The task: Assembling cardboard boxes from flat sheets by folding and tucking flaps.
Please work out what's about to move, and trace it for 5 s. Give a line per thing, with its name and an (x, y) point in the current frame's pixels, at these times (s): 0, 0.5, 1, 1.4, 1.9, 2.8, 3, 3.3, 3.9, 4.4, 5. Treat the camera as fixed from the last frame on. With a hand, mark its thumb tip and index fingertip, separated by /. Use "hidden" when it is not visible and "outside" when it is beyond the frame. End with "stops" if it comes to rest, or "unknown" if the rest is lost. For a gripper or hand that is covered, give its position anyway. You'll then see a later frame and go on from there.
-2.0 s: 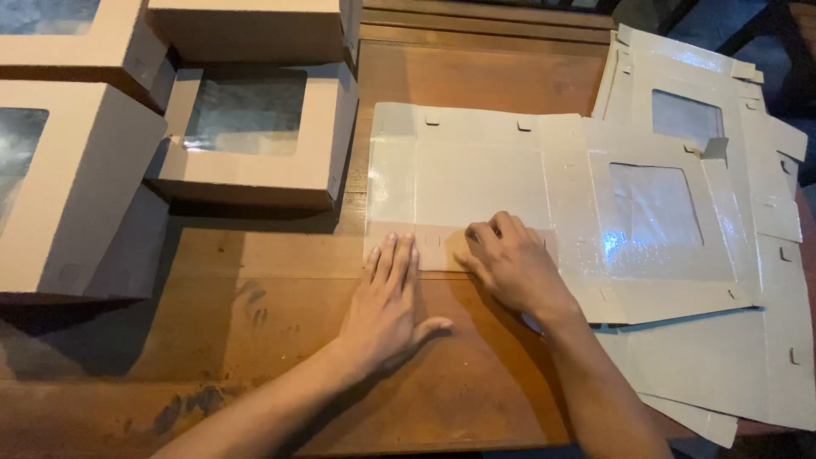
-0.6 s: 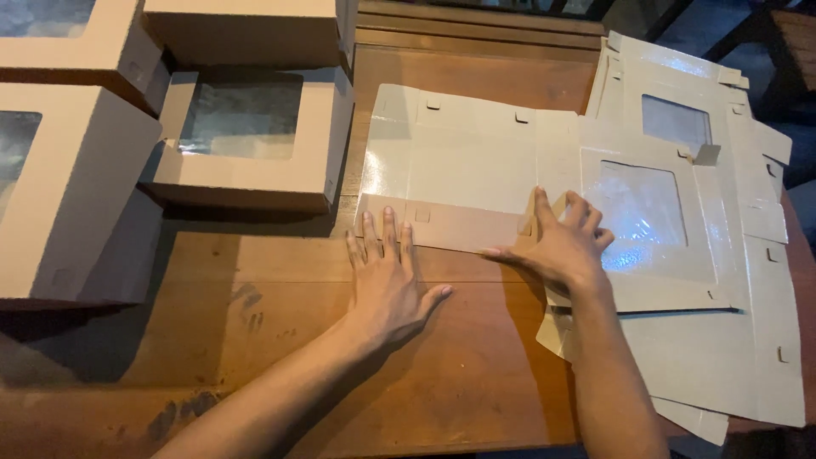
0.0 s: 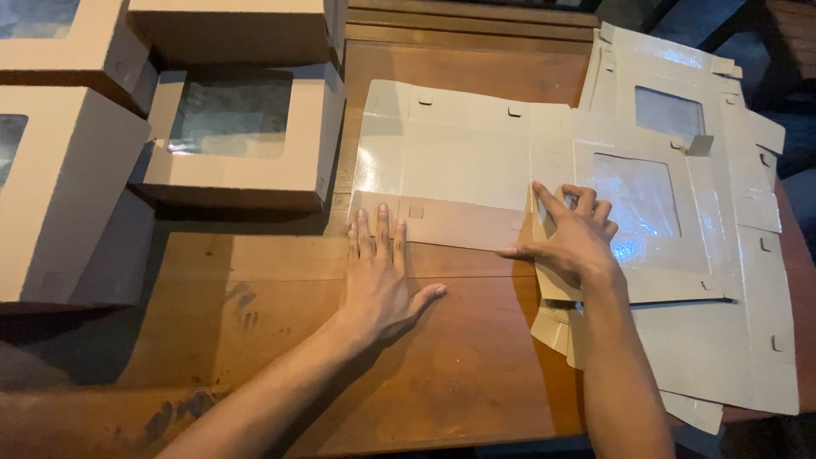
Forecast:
left hand: (448, 287)/(398, 223) (410, 277)/(380, 232) (400, 275)/(369, 237) (395, 275)/(359, 237) (380, 272)/(348, 235) (459, 300)/(452, 248) (461, 266)/(440, 212) (471, 259)/(440, 203) (476, 238)/(451, 191) (508, 289)/(511, 255) (514, 292)/(510, 248)
right hand: (498, 255)/(537, 189) (509, 256)/(540, 192) (511, 258)/(539, 193) (516, 256)/(542, 194) (519, 254)/(544, 195) (549, 239)/(581, 203) (538, 257)/(561, 218) (520, 329)/(537, 232) (537, 258)/(535, 248) (533, 236)/(544, 210) (513, 257)/(549, 193)

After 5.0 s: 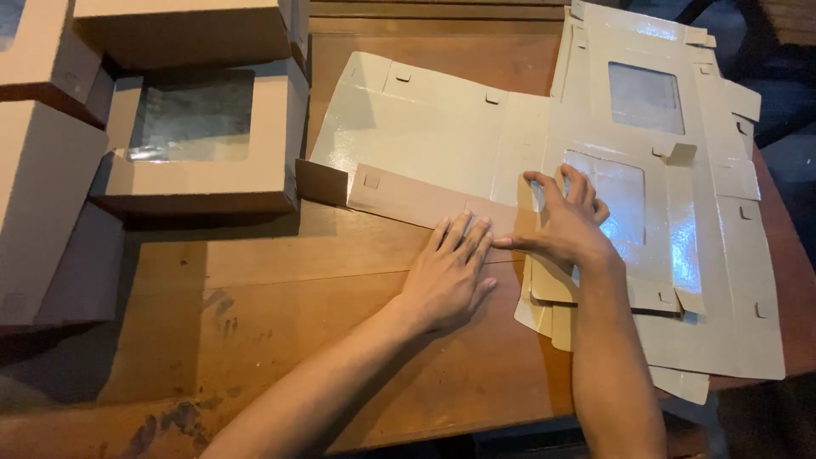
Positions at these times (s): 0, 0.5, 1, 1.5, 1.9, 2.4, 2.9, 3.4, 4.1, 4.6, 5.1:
flat cardboard box blank with window: (523, 168) (522, 170) (521, 171) (524, 171) (522, 172) (520, 172) (520, 172) (521, 172) (524, 176) (524, 176) (542, 179)
left hand: (496, 281)/(490, 237) (503, 284)/(490, 237) (502, 285)/(488, 238) (502, 285)/(490, 237) (501, 286)/(489, 237) (500, 291)/(487, 242) (502, 290)/(488, 244) (491, 284)/(490, 246) (386, 245)/(355, 205) (382, 236)/(358, 209) (375, 229)/(372, 202)
right hand: (495, 245)/(527, 178) (503, 254)/(526, 178) (515, 259)/(529, 181) (518, 256)/(531, 182) (517, 255)/(530, 182) (515, 256)/(527, 182) (500, 255)/(523, 179) (493, 253)/(511, 178) (496, 255)/(507, 197) (473, 248)/(502, 184) (484, 236)/(495, 203)

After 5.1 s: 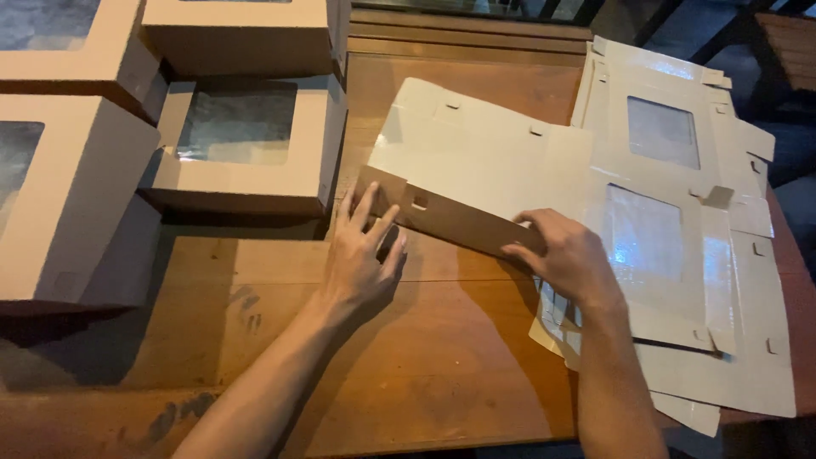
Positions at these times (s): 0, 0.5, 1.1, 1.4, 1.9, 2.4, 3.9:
flat cardboard box blank with window: (564, 200) (578, 205) (552, 235) (553, 237) (561, 237) (538, 241) (563, 250)
left hand: (400, 236)/(398, 210) (381, 213)/(356, 202) (397, 208)/(328, 177) (379, 209)/(344, 187) (385, 221)/(381, 221) (391, 243)/(405, 240) (389, 215)/(400, 219)
right hand: (502, 251)/(515, 221) (521, 266)/(534, 258) (443, 359)/(449, 321) (447, 358)/(450, 316) (438, 319)/(463, 209) (445, 313)/(458, 216) (458, 264)/(419, 233)

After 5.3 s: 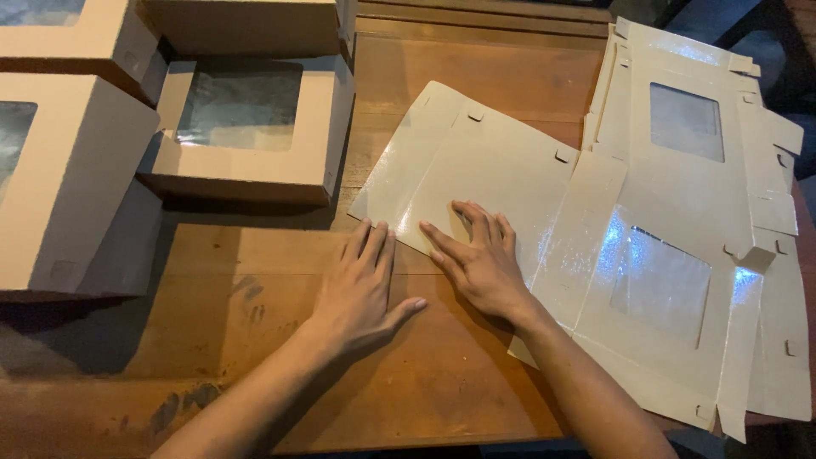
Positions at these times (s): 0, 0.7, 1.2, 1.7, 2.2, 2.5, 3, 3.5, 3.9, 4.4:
left hand: (429, 301)/(390, 238) (421, 296)/(389, 233) (418, 293)/(378, 232) (424, 290)/(383, 234) (437, 294)/(403, 240) (438, 289)/(410, 245) (460, 307)/(423, 252) (466, 315)/(435, 254) (461, 312)/(434, 256) (457, 307)/(434, 256)
right hand: (431, 253)/(422, 227) (428, 255)/(424, 229) (430, 255)/(424, 228) (429, 255)/(428, 231) (437, 265)/(444, 214) (434, 267)/(476, 199) (454, 278)/(476, 205) (471, 291)/(495, 204) (481, 303)/(499, 207) (510, 312)/(505, 215)

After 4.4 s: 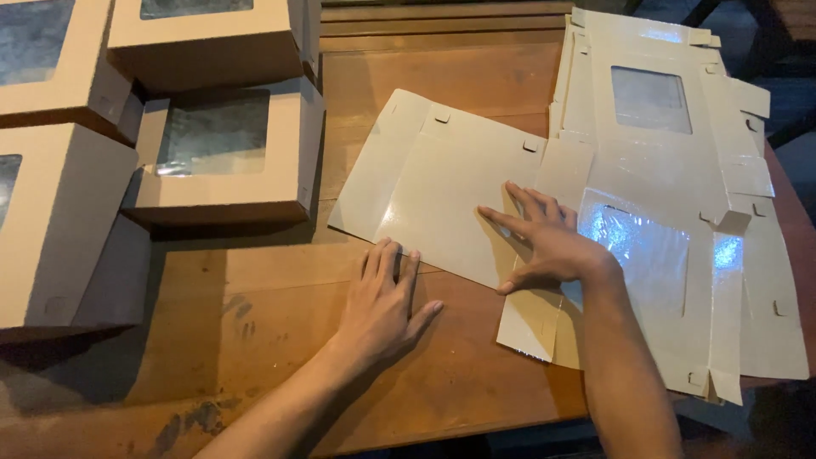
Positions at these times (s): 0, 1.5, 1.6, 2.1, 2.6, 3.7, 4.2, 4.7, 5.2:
flat cardboard box blank with window: (553, 222) (523, 272) (524, 263) (609, 206) (517, 188) (486, 219) (482, 238) (457, 240) (450, 245)
left hand: (440, 304)/(415, 257) (412, 255)/(401, 232) (409, 251)/(396, 229) (381, 232)/(384, 216) (293, 207)/(371, 199) (374, 224)/(372, 221) (400, 244)/(412, 229) (397, 247)/(390, 250) (386, 231)/(379, 243)
right hand: (494, 303)/(480, 210) (506, 160)/(524, 150) (514, 146)/(526, 135) (754, 55)/(739, 52) (611, 103)/(618, 94) (587, 152)/(587, 138) (563, 159)/(579, 141) (534, 172)/(551, 151) (521, 188)/(531, 165)

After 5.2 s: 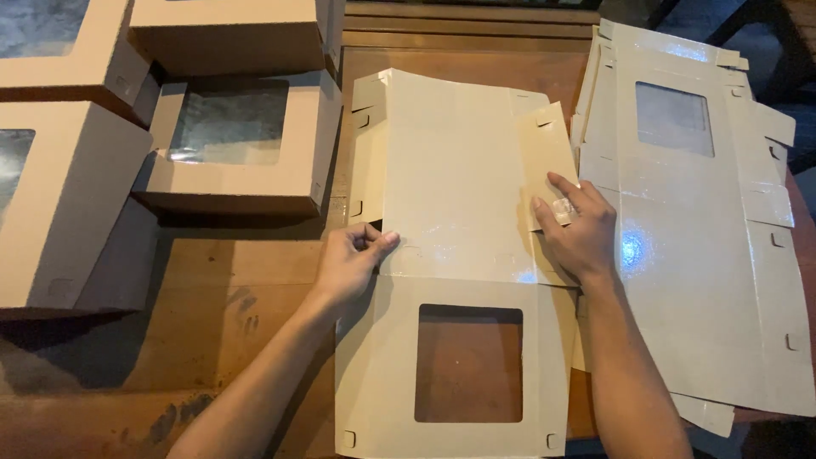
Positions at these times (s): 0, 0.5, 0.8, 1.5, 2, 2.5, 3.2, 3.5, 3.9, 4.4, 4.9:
flat cardboard box blank with window: (459, 254) (454, 261) (464, 254) (468, 245) (491, 217) (491, 203) (477, 213) (463, 205) (452, 192) (457, 190) (464, 178)
left hand: (395, 235)/(388, 247) (382, 230)/(381, 259) (402, 254)/(384, 279) (399, 253)/(390, 271) (378, 238)/(352, 239) (397, 242)/(353, 222) (437, 274)/(422, 308) (411, 251)/(405, 257) (405, 238)/(386, 239) (403, 264)/(395, 282) (398, 245)/(390, 266)
right hand: (536, 201)/(548, 177) (525, 210)/(540, 182) (541, 201)/(561, 170) (545, 198)/(567, 167) (580, 178)/(605, 160) (561, 190)/(612, 151) (543, 195)/(575, 161) (528, 200)/(559, 161) (489, 226)/(530, 179) (501, 215)/(538, 183) (495, 219)/(534, 182)

